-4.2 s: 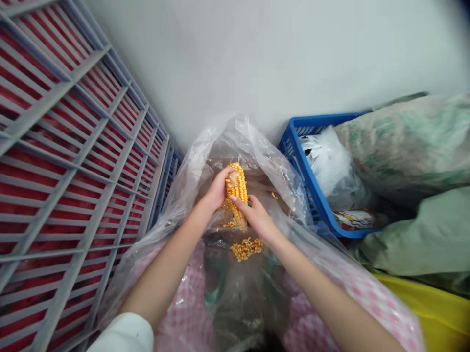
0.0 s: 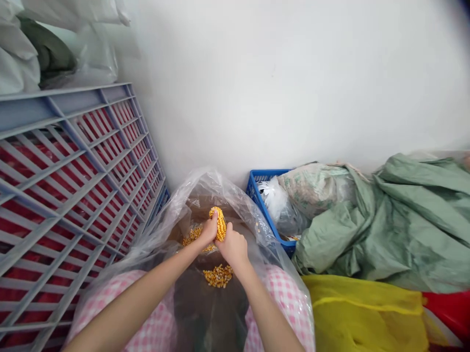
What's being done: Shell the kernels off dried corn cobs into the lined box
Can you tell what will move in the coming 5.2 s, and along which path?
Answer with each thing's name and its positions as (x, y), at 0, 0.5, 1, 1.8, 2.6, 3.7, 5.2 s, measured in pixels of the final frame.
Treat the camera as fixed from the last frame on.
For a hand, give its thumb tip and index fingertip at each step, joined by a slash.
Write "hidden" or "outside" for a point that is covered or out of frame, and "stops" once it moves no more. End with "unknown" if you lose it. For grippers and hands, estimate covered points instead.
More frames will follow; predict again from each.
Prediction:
left hand: (217, 210)/(223, 223) (219, 211)/(228, 222) (215, 209)/(222, 221) (217, 205)/(223, 219) (222, 203)/(225, 216) (219, 199)/(224, 208) (221, 202)/(223, 205)

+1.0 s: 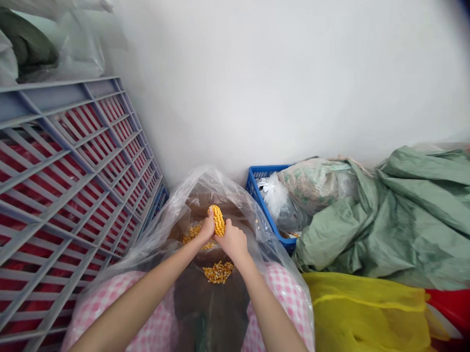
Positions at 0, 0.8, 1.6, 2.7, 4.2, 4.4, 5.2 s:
left hand: (212, 208)/(220, 220) (215, 204)/(222, 217) (220, 202)/(223, 215) (216, 197)/(222, 207) (219, 200)/(221, 203) (216, 196)/(220, 205) unknown
right hand: (217, 236)/(225, 228) (211, 238)/(224, 229) (211, 232)/(217, 227) (207, 233)/(211, 230) (209, 229)/(213, 230) (206, 230)/(211, 228) (208, 226)/(212, 228)

